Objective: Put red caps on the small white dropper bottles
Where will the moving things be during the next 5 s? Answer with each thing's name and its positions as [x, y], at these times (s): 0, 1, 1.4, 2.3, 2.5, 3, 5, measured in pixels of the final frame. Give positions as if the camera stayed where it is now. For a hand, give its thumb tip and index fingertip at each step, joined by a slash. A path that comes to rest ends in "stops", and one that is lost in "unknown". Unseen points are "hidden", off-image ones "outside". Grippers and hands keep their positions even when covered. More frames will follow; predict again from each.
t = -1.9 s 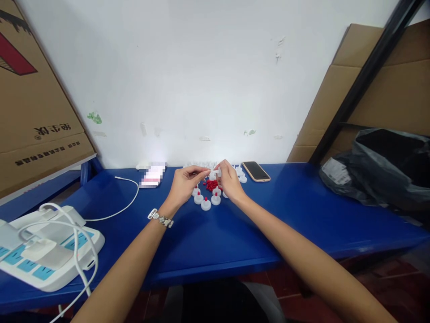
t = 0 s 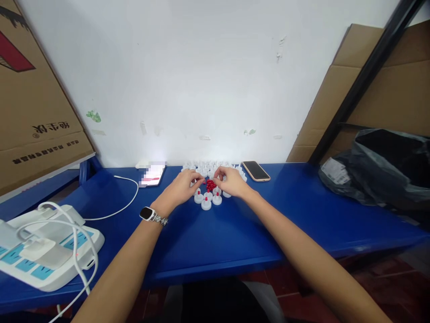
white dropper bottle: [222, 184] [226, 190] [228, 192] [228, 192] [228, 192] hidden hidden
white dropper bottle: hidden hidden [219, 166] [218, 169] [217, 169] [212, 174] [215, 171]
left hand: [206, 181]/[207, 185] [213, 177]/[211, 172] [209, 175]/[208, 176] [209, 184]/[208, 183] [209, 178]/[206, 179] [196, 171]/[194, 173] [214, 169]/[208, 172]
right hand: [216, 180]/[215, 179] [210, 167]/[209, 173] [217, 160]/[217, 167] [218, 161]/[218, 170] [216, 162]/[216, 170] [211, 168]/[212, 175] [222, 162]/[211, 172]

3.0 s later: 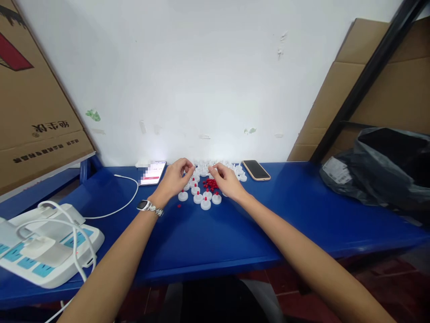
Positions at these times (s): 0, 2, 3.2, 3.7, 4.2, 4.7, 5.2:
white dropper bottle: [212, 173] [214, 170] [221, 182] [226, 196] stops
small red cap: hidden [211, 168] [218, 179] [225, 190] stops
left hand: [195, 170]/[193, 172] [214, 168]/[207, 171] [220, 175]/[218, 177] [216, 178]/[215, 181] [192, 172]/[193, 172] [195, 173]/[197, 173] [209, 181]/[209, 182]
right hand: [210, 167]/[212, 174] [221, 161]/[211, 171] [224, 185]/[224, 185] [227, 196]/[225, 193] [210, 172]/[210, 171] [205, 166]/[205, 167] [217, 169]/[217, 170]

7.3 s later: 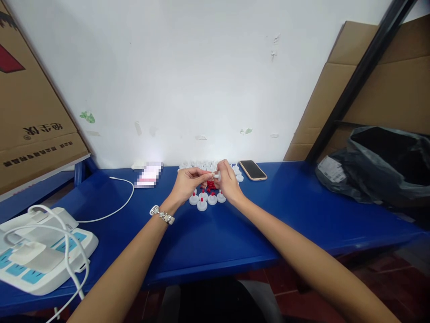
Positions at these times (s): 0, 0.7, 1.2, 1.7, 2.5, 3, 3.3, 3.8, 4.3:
white dropper bottle: [216, 176] [217, 176] [217, 176] [211, 176] [208, 174] [200, 174] hidden hidden hidden
white dropper bottle: hidden hidden hidden hidden hidden hidden hidden [199, 173] [210, 173]
left hand: [214, 176]/[210, 177] [215, 175]/[211, 176] [214, 176]/[211, 176] [209, 174]/[207, 173] [200, 177]/[200, 179] [194, 180]/[193, 185] [187, 174]/[188, 177] [190, 173]/[191, 175] [200, 179]/[201, 182]
right hand: [220, 162]/[218, 171] [220, 162]/[218, 170] [215, 167]/[217, 171] [208, 163]/[210, 174] [210, 171]/[210, 173] [202, 173]/[201, 174] [194, 174]/[194, 171] [198, 167]/[197, 168] [211, 171]/[210, 170]

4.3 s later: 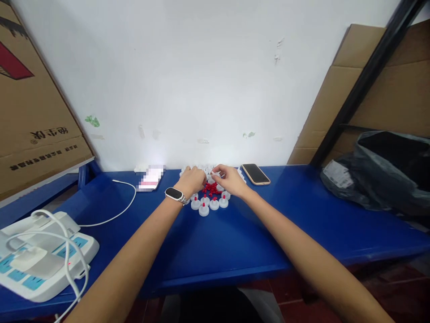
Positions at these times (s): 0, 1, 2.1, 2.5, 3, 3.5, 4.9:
white dropper bottle: [212, 177] [218, 178] [213, 178] [206, 180] [194, 182] hidden hidden
small red cap: hidden [212, 173] [210, 173] [204, 175] [194, 175] hidden hidden
left hand: [202, 183]/[203, 186] [214, 177]/[215, 175] [212, 174]/[211, 174] [198, 169]/[198, 173] [187, 180]/[186, 181] [186, 176]/[186, 177] [209, 190]/[209, 192]
right hand: [213, 176]/[212, 174] [221, 167]/[218, 177] [210, 170]/[206, 178] [205, 179]/[205, 179] [194, 181]/[194, 181] [195, 182]/[193, 181] [219, 168]/[216, 177]

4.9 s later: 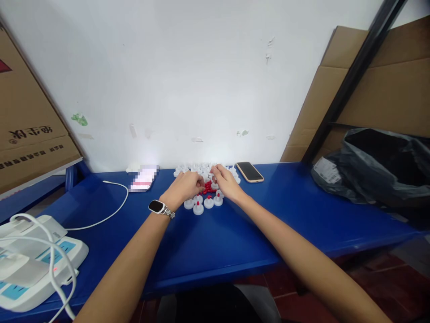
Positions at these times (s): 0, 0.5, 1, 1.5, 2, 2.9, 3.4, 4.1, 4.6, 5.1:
white dropper bottle: [212, 177] [210, 178] [213, 178] [213, 179] [201, 178] [187, 184] hidden hidden hidden hidden
left hand: [204, 189]/[204, 191] [200, 191]/[201, 195] [205, 175]/[203, 176] [213, 177]/[209, 178] [198, 172]/[198, 174] [178, 180]/[177, 182] [204, 173]/[205, 176] [205, 186]/[205, 187] [211, 175]/[209, 178] [210, 171]/[207, 174]
right hand: [212, 167]/[210, 175] [210, 169]/[208, 178] [215, 166]/[211, 177] [217, 166]/[213, 178] [200, 177]/[199, 177] [191, 179]/[192, 179] [209, 166]/[208, 173] [215, 169]/[213, 176] [218, 168]/[210, 175] [213, 167]/[204, 172]

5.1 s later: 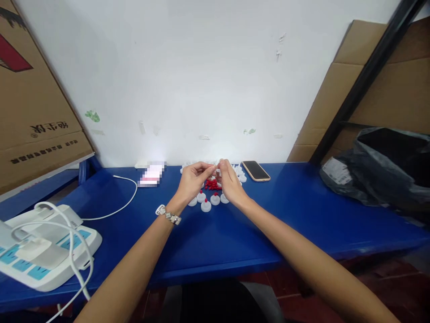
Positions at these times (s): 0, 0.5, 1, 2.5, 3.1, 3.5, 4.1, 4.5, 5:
left hand: [217, 167]/[214, 170] [210, 186]/[211, 189] [207, 189]/[208, 193] [211, 182]/[211, 185] [215, 174]/[213, 175] [214, 173]/[213, 176] [200, 210]/[200, 210] [201, 197]/[201, 200] [219, 172]/[217, 174]
right hand: [221, 163]/[211, 169] [224, 163]/[219, 173] [220, 166]/[220, 174] [223, 162]/[220, 174] [224, 162]/[221, 173] [222, 166]/[221, 173] [217, 168]/[221, 179] [217, 168]/[218, 179] [224, 164]/[223, 172]

